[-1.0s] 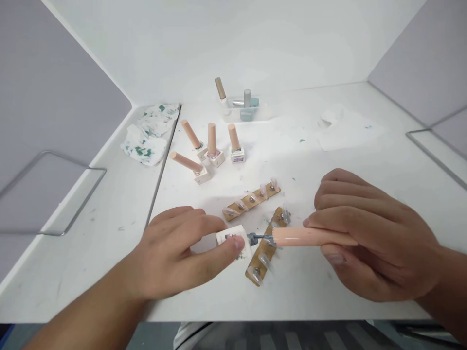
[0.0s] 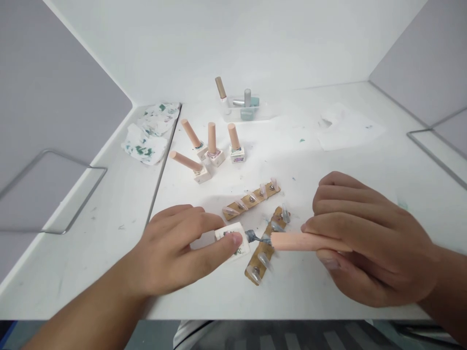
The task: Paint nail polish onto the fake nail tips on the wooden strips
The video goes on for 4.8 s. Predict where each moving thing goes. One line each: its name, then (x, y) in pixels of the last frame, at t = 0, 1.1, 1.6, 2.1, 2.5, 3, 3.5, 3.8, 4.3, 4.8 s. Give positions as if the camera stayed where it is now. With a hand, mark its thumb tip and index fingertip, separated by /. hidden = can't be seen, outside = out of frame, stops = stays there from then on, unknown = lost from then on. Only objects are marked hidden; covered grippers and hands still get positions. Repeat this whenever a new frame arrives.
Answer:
white square nail polish bottle: (232, 241) (222, 241) (201, 225) stops
peach nail polish brush cap: (306, 242) (303, 239) (300, 241) (302, 252) (304, 256) (304, 258) (305, 260) (305, 260) (304, 261) (302, 258)
left hand: (223, 240)/(229, 237) (221, 247)/(226, 226) (210, 237)/(208, 206) (201, 239)/(202, 201) (197, 242)/(200, 200) (195, 241)/(200, 199) (199, 234)/(207, 198) stops
right hand: (320, 244)/(312, 248) (318, 238)/(312, 245) (310, 237)/(322, 251) (312, 251)/(317, 261) (316, 255)/(321, 266) (315, 257)/(323, 268) (314, 258)/(325, 268) (315, 257)/(329, 271) (315, 260)/(329, 270) (311, 258)/(320, 264)

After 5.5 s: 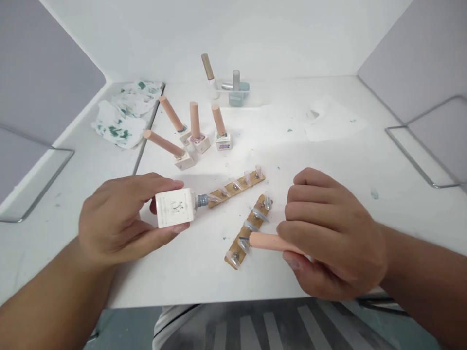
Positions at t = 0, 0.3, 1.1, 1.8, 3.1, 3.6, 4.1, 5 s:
white square nail polish bottle: (176, 207) (176, 207) (178, 207) (187, 223) (200, 230) (188, 223) (188, 214) (186, 213)
peach nail polish brush cap: (279, 244) (277, 243) (282, 238) (274, 213) (261, 221) (278, 226) (275, 236) (273, 234)
left hand: (179, 218)/(190, 182) (179, 218)/(189, 183) (184, 220)/(191, 183) (191, 235)/(194, 201) (204, 242)/(203, 213) (194, 239)/(197, 209) (192, 231)/(197, 201) (188, 231)/(190, 198)
right hand: (290, 243)/(298, 252) (287, 243)/(292, 249) (295, 237)/(297, 247) (291, 218)/(282, 218) (270, 225)/(270, 227) (293, 225)/(292, 233) (289, 236)/(282, 241) (292, 231)/(282, 240)

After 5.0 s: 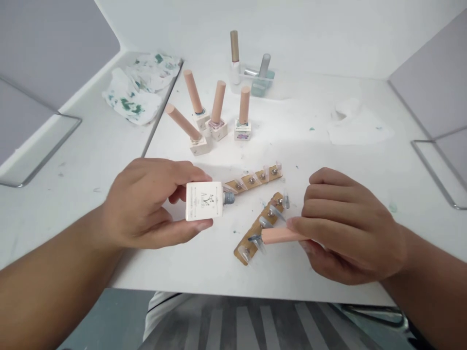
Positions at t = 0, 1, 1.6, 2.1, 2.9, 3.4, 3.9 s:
white square nail polish bottle: (204, 200) (204, 198) (202, 197) (203, 199) (199, 200) (198, 198) (196, 195)
peach nail polish brush cap: (290, 233) (291, 228) (296, 229) (296, 230) (294, 232) (297, 239) (302, 248)
right hand: (310, 233)/(303, 241) (309, 223)/(305, 236) (314, 222)/(309, 235) (315, 224)/(304, 236) (311, 226)/(299, 238) (315, 233)/(309, 249) (321, 240)/(303, 255)

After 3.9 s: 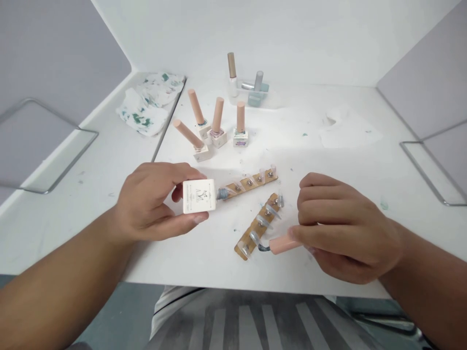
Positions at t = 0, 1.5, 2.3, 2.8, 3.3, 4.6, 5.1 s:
peach nail polish brush cap: (295, 241) (296, 251) (291, 233) (296, 244) (303, 253) (304, 249) (294, 238)
right hand: (311, 234)/(295, 247) (295, 251)/(323, 267) (305, 231)/(293, 239) (310, 242)/(297, 252) (314, 251)/(300, 257) (314, 244)/(306, 253) (307, 235)/(300, 244)

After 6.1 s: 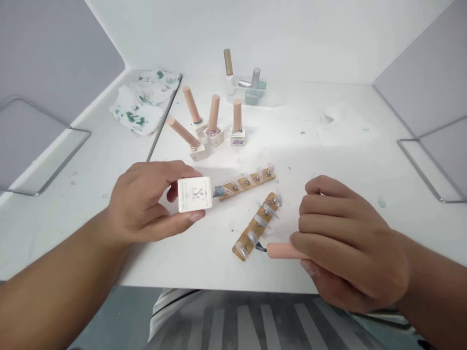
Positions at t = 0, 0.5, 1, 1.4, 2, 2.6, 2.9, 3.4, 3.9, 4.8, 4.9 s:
white square nail polish bottle: (195, 194) (195, 195) (195, 196) (196, 196) (198, 202) (200, 216) (198, 220) (212, 223) (209, 217) (203, 206) (202, 205)
peach nail polish brush cap: (297, 251) (302, 258) (289, 242) (293, 254) (298, 263) (293, 208) (287, 208) (274, 215) (271, 218) (287, 215) (288, 215)
left hand: (201, 209)/(206, 183) (201, 209)/(206, 183) (201, 210)/(206, 183) (200, 212)/(205, 184) (201, 217)/(205, 185) (204, 229)/(209, 197) (206, 236)/(211, 201) (217, 239)/(224, 203) (215, 238)/(226, 201) (205, 225)/(218, 194) (206, 225)/(218, 194)
right hand: (303, 250)/(302, 259) (305, 252)/(329, 274) (296, 237)/(307, 252) (297, 252)/(318, 269) (300, 260)/(324, 275) (306, 215)/(298, 210) (299, 216)/(285, 205) (286, 225)/(275, 215) (278, 228)/(275, 218) (301, 219)/(296, 224) (301, 218)/(296, 223)

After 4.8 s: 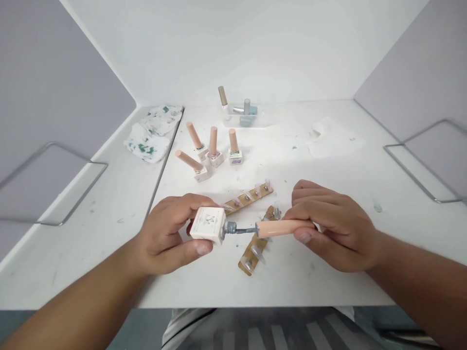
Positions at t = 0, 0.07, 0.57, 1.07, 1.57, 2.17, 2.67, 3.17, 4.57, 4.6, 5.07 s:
white square nail polish bottle: (209, 225) (208, 224) (202, 218) (206, 220) (206, 220) (204, 217) (205, 220) (205, 221) stops
peach nail polish brush cap: (284, 227) (284, 227) (286, 240) (287, 246) (289, 239) (286, 246) (293, 252) (284, 242) (293, 254) (294, 257) (289, 248)
left hand: (212, 242)/(221, 213) (212, 242)/(222, 213) (208, 234)/(214, 206) (211, 236)/(216, 207) (209, 235)/(216, 206) (209, 232)/(214, 206) (208, 234)/(218, 204) (208, 235)/(219, 206) (207, 237)/(215, 208) (208, 237)/(215, 208) (208, 242)/(212, 210)
right hand: (295, 230)/(292, 235) (295, 229)/(292, 234) (297, 245)/(298, 246) (294, 244)/(307, 252) (297, 235)/(299, 245) (298, 240)/(307, 253) (306, 249)/(309, 262) (299, 240)/(298, 247) (308, 251)/(308, 265) (310, 254)/(312, 268) (300, 245)/(303, 260)

